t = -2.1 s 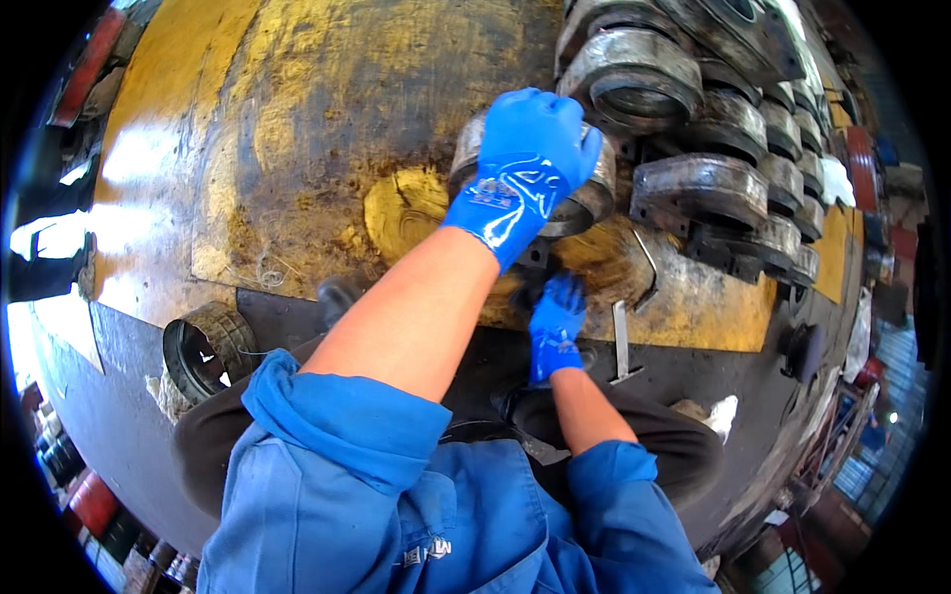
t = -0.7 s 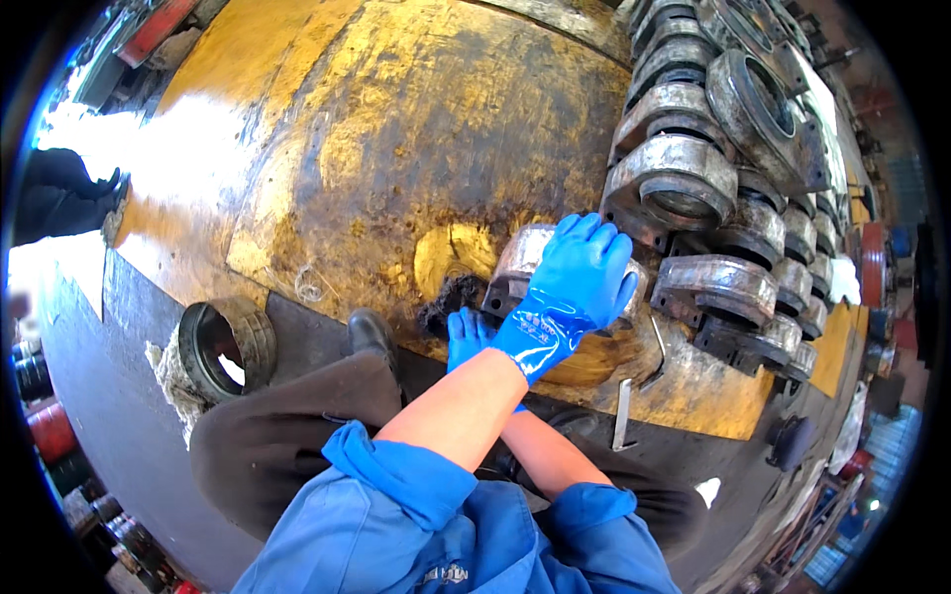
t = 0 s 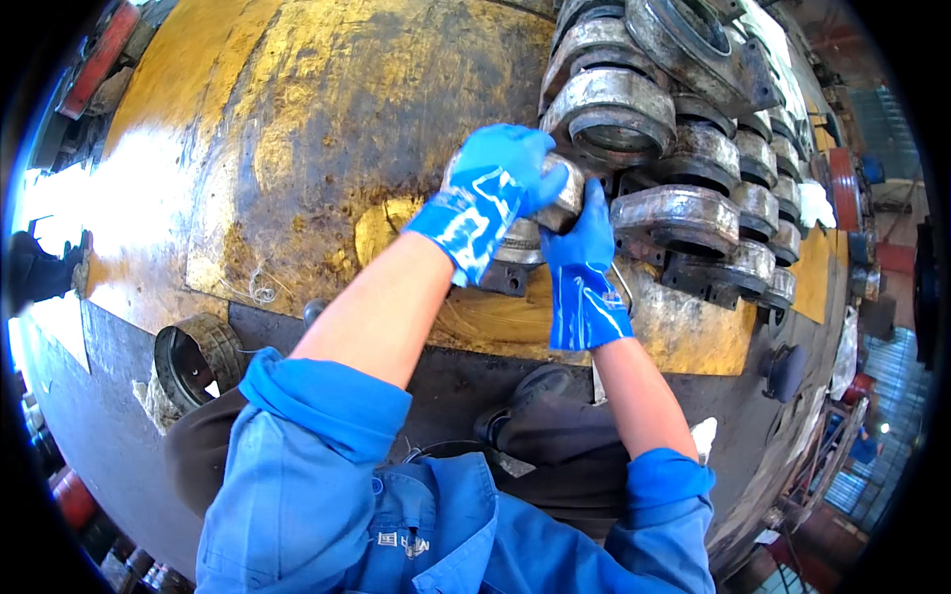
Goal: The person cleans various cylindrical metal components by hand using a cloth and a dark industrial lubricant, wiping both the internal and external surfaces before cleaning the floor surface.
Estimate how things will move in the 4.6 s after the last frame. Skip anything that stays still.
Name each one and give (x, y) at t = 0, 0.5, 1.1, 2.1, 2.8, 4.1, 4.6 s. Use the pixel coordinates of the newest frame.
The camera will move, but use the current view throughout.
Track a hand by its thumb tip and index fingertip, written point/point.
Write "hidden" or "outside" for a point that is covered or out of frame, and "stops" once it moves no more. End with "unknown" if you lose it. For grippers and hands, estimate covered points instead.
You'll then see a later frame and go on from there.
metal bearing housing: (517, 212) (510, 228) (568, 278) (522, 280) (523, 280) (537, 279) (520, 265)
dark oily rag: (399, 281) (403, 282) (403, 282) (504, 228) (434, 168) (440, 232) hidden
left hand: (558, 169)/(544, 143) (495, 175)/(462, 167) (540, 305)/(509, 253) (496, 258)/(517, 234) (429, 187)/(431, 163) (395, 202)/(396, 182) (310, 156)/(306, 151)
right hand: (544, 223)/(593, 179) (521, 199)/(516, 153) (620, 262)/(611, 228) (580, 252)/(582, 229) (580, 255)/(583, 231) (573, 254)/(577, 230) (569, 254)/(571, 234)

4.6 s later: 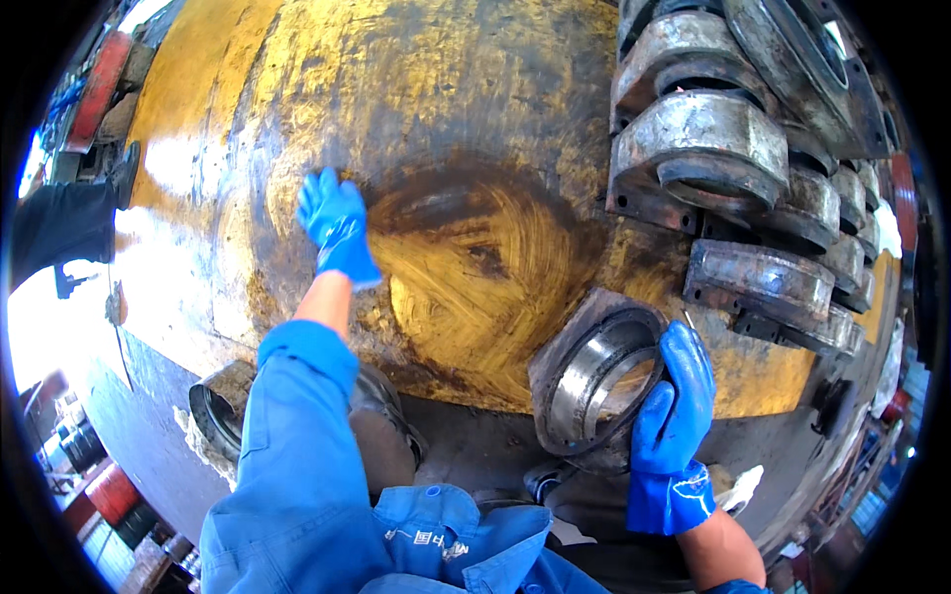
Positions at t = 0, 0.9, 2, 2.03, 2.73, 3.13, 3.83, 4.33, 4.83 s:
dark oily rag: hidden hidden (383, 278) (382, 278) (361, 224) (439, 240) (586, 277) (510, 294) (521, 339)
left hand: (343, 186)/(338, 179) (491, 274)/(506, 250) (364, 275)/(346, 253) (383, 288)/(365, 266) (383, 248)/(372, 225) (381, 250)/(366, 233) (575, 290)/(598, 273) (519, 322)/(544, 304) (626, 297)/(640, 273)

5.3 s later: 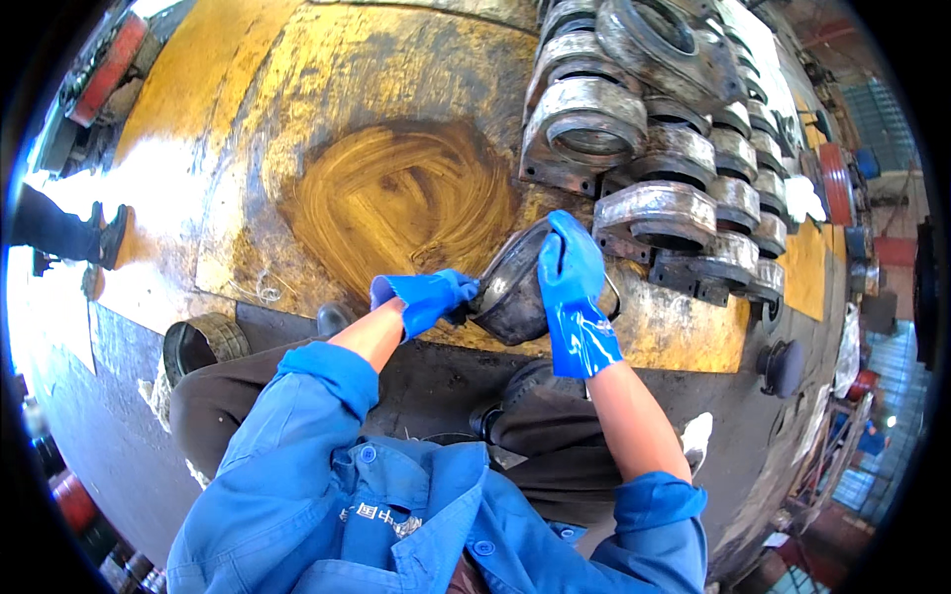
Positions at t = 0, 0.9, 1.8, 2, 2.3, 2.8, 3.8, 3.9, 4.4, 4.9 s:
metal bearing housing: (517, 282) (510, 274) (510, 274) (510, 274) (516, 266) (484, 246) (471, 304) (471, 311) (493, 235) (467, 187)
dark oily rag: (459, 309) (644, 261) hidden hidden hidden hidden hidden hidden hidden hidden
left hand: (476, 290)/(480, 296) (595, 199)/(618, 205) (443, 237)/(437, 215) (470, 249)/(470, 233) (490, 246)/(493, 248) (429, 191)/(437, 203) (442, 302)/(465, 307) (431, 306)/(456, 308) (464, 151)/(476, 178) (468, 147)/(473, 163)
right hand: (552, 236)/(555, 219) (678, 273)/(699, 244) (753, 339)/(740, 319) (585, 289)/(585, 276) (485, 302)/(511, 297) (439, 293)/(457, 290) (471, 342)/(475, 348) (468, 345)/(474, 352) (550, 259)/(541, 250) (502, 270)/(494, 262)

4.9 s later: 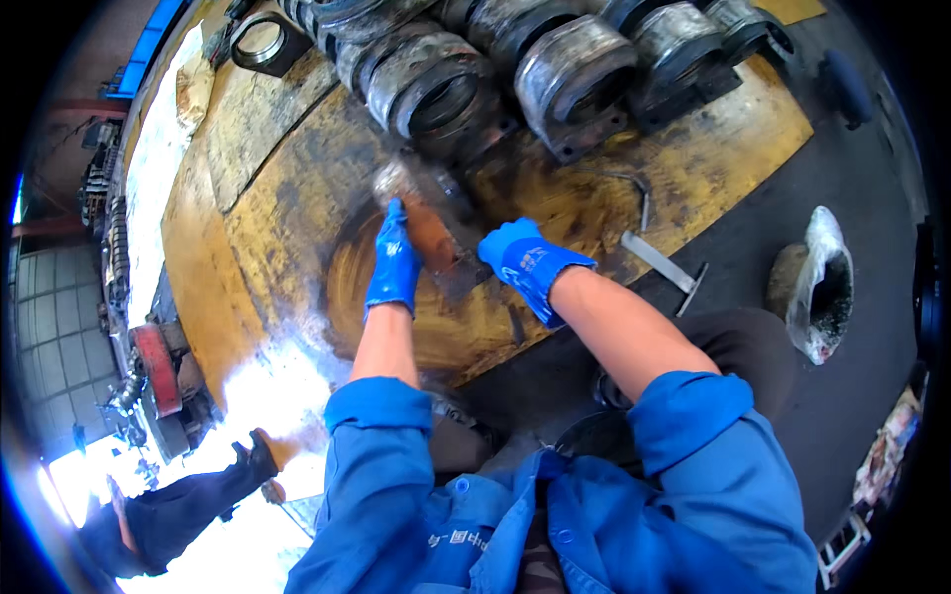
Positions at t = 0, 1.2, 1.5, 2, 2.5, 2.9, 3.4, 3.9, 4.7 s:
metal bearing housing: (431, 223) (416, 274) (408, 273) (394, 276) (397, 266) (401, 256) (397, 255) stops
bent metal hex key: (636, 183) (624, 175) (575, 190) (516, 195) (507, 220) (494, 230) (480, 242) (498, 230) (487, 250)
left hand: (393, 203)/(415, 204) (357, 283)/(381, 283) (347, 281)/(372, 270) (324, 274)/(339, 265) unknown
right hand: (504, 262)/(497, 259) (636, 212)/(646, 201) (604, 191)/(602, 189) (541, 186)/(541, 182) (533, 217)/(536, 209) (524, 230)/(523, 224) (493, 232)/(499, 236) (508, 223)/(518, 227) (502, 238)/(510, 246)

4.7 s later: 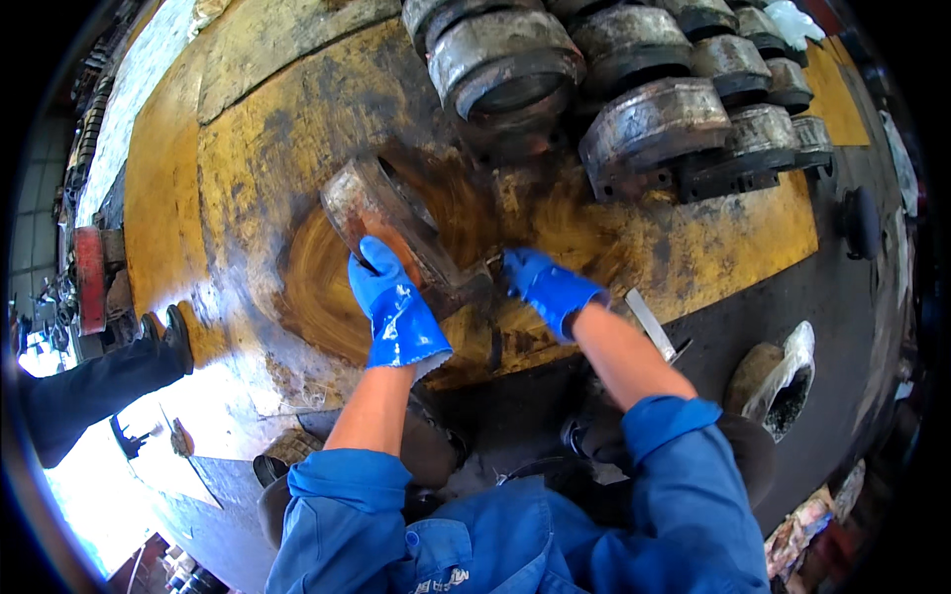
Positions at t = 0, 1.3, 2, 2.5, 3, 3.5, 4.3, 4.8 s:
bent metal hex key: (495, 258) (508, 247) (500, 244) (497, 259) (507, 247) (499, 259) (493, 253) (514, 249)
right hand: (511, 249)/(514, 258) (528, 246)/(530, 244) (536, 248)/(528, 249) (506, 272)/(508, 263) (521, 264)/(520, 255) (518, 263)/(520, 261) (507, 263)/(508, 254) (535, 251)/(533, 258)

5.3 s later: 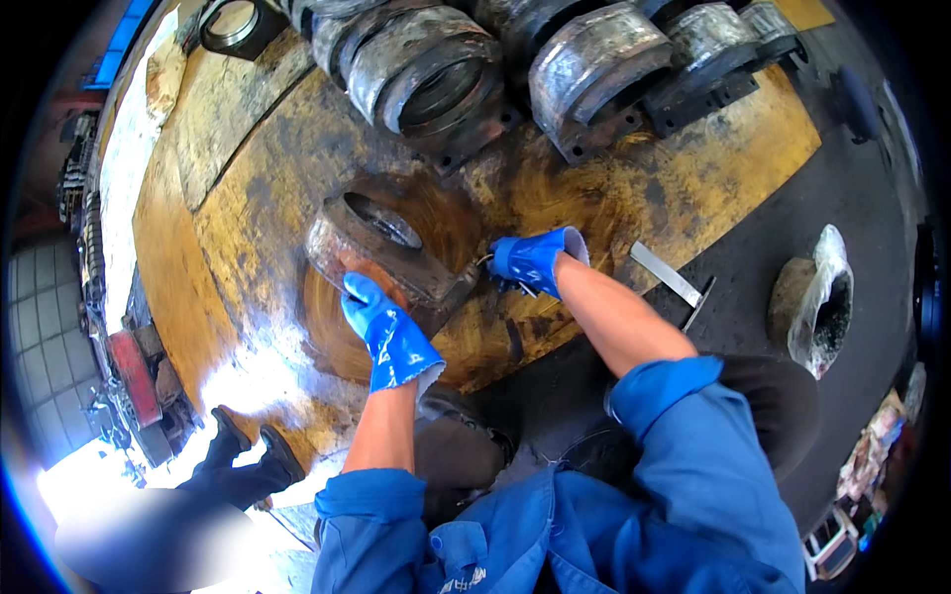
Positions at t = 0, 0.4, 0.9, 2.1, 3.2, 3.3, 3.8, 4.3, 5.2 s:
metal bearing housing: (386, 260) (391, 259) (395, 257) (365, 269) (385, 262) (405, 254) (393, 259) (396, 262) (384, 262)
bent metal hex key: (484, 258) (487, 259) (493, 257) (467, 251) (488, 244) (516, 239) (514, 239) (483, 261) (487, 249)
left hand: (356, 269)/(372, 262) (357, 265)/(373, 259) (356, 266)/(376, 265) (335, 278)/(353, 274) (350, 268)/(373, 267) (368, 259)/(391, 258) (360, 264)/(372, 250) (362, 263)/(384, 252) (356, 267)/(367, 262)
right hand: (505, 262)/(509, 259) (486, 262)/(498, 261) (511, 266)/(513, 265) (489, 266)/(495, 263) (510, 252)/(510, 250) (549, 234)/(549, 232) (550, 233)/(546, 237) (493, 269)/(498, 266) (507, 247)/(511, 249)

